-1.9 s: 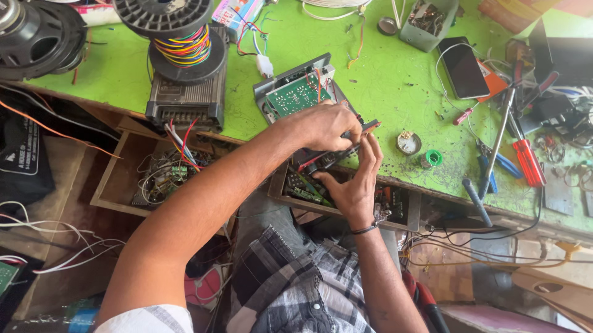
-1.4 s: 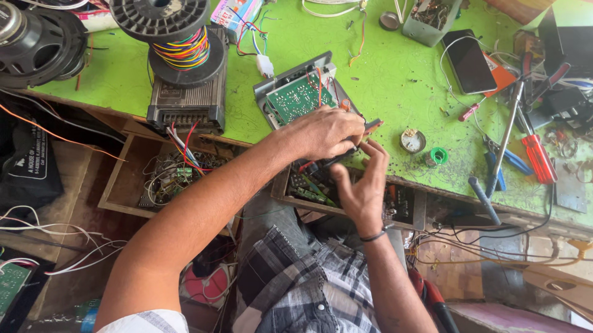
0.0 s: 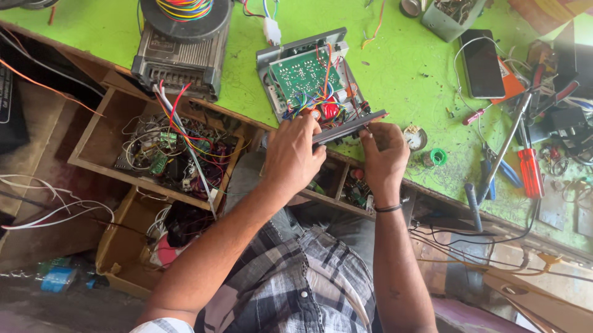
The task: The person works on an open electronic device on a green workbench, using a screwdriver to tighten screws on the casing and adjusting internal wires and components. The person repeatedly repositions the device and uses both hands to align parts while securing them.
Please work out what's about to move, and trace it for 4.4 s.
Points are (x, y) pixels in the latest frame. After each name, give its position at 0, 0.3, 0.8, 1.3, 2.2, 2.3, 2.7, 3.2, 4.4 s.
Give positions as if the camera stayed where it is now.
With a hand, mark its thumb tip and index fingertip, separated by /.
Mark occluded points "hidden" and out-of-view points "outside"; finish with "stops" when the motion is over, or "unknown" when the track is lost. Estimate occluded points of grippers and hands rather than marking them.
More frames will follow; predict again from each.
left hand: (328, 148)/(317, 126) (329, 147)/(317, 130) (322, 151)/(321, 133) (323, 151)/(319, 135) (329, 146)/(323, 128) (330, 147)/(323, 130) (317, 148)/(313, 131) (310, 144)/(304, 130) (343, 139)/(354, 118)
right hand: (364, 131)/(371, 128) (360, 137)/(369, 132) (361, 138)/(370, 128) (363, 129)/(365, 130) (373, 120)/(394, 85) (365, 135)/(382, 101) (362, 131)/(377, 107) (353, 135)/(370, 112) (354, 140)/(369, 116)

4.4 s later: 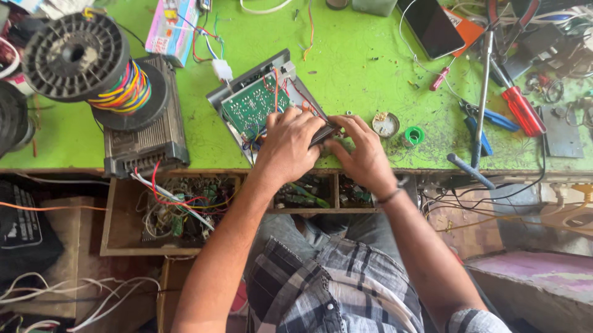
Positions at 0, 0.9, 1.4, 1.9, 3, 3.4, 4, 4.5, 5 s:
open electronic device with green circuit board: (271, 111) (265, 105) (258, 109) stops
left hand: (320, 146)/(322, 124) (320, 128)/(320, 106) (316, 125)/(325, 113) (320, 126)/(321, 119) (321, 124)/(319, 117) (323, 123)/(320, 117) (323, 120)/(319, 116) (314, 121)/(312, 109) (302, 161)/(297, 156)
right hand: (330, 143)/(335, 116) (393, 72)/(390, 68) (322, 126)/(331, 109) (324, 127)/(329, 104) (326, 126)/(325, 125) (328, 124)/(326, 125) (321, 149)/(323, 141) (307, 152)/(312, 146) (313, 145)/(315, 137)

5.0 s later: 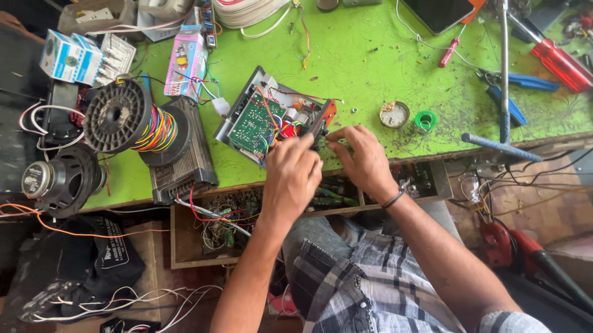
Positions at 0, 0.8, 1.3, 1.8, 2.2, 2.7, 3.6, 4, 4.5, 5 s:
left hand: (320, 166)/(315, 161) (313, 187)/(307, 185) (309, 193)/(303, 194) (319, 182)/(313, 177) (314, 180)/(310, 172) (314, 176)/(310, 172) (317, 175)/(312, 170) (317, 177)/(313, 170) (318, 178)/(313, 170) (303, 129)/(298, 131)
right hand: (331, 147)/(332, 139) (330, 155)/(325, 142) (325, 168)/(323, 158) (327, 167)/(321, 149) (334, 133)/(338, 129) (327, 126)/(330, 120) (331, 118)/(332, 113) (331, 118)/(334, 115) (328, 121)/(330, 90) (325, 117)/(328, 93)

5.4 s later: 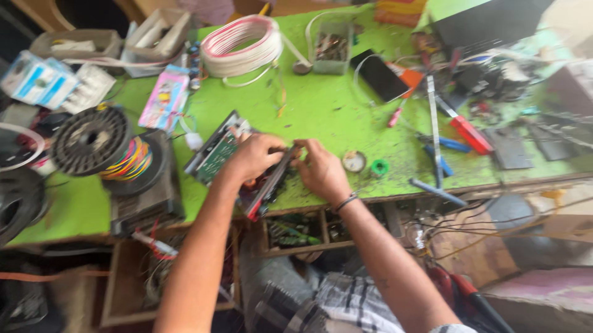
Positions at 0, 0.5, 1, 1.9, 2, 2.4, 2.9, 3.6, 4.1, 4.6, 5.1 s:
large red-handled screwdriver: (457, 121) (457, 121) (457, 121) (457, 121) (457, 121) (457, 121) (457, 121) (470, 117) (353, 191) (342, 182) (338, 181)
right hand: (293, 163)/(298, 142) (293, 164)/(297, 143) (293, 164)/(297, 143) (293, 165)/(296, 142) (293, 165)/(296, 142) (293, 165)/(296, 142) (295, 166)/(298, 140) (481, 129)/(494, 127) (378, 208)/(383, 192) (357, 197)/(365, 184) (354, 201)/(360, 186)

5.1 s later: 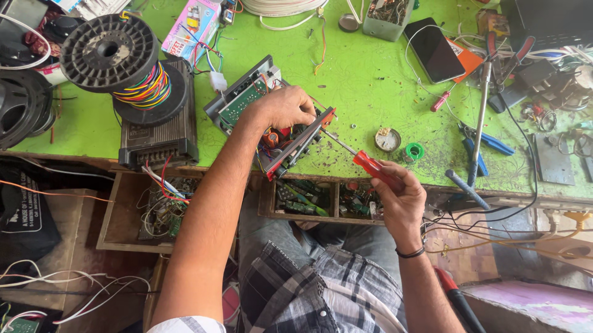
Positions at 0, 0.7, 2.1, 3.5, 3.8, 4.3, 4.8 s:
right hand: (374, 181)/(383, 167) (393, 170)/(392, 168) (383, 171)/(388, 164) stops

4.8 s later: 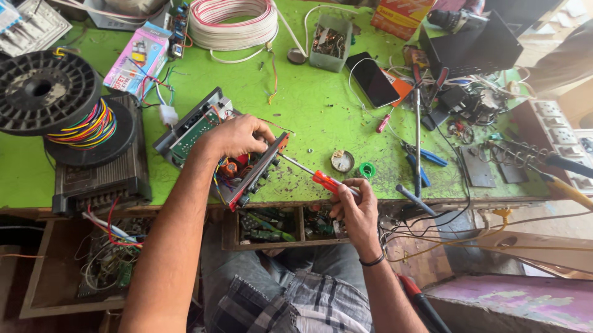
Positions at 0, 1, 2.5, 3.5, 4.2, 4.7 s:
left hand: (265, 152)/(269, 145) (265, 151)/(270, 144) (267, 150)/(273, 144) (266, 150)/(274, 144) (268, 140)/(272, 135) (255, 193)/(238, 175)
right hand: (342, 187)/(343, 185) (352, 185)/(352, 177) (352, 185)/(357, 175) (352, 188)/(360, 174) (348, 187)/(356, 175) (346, 187)/(346, 184)

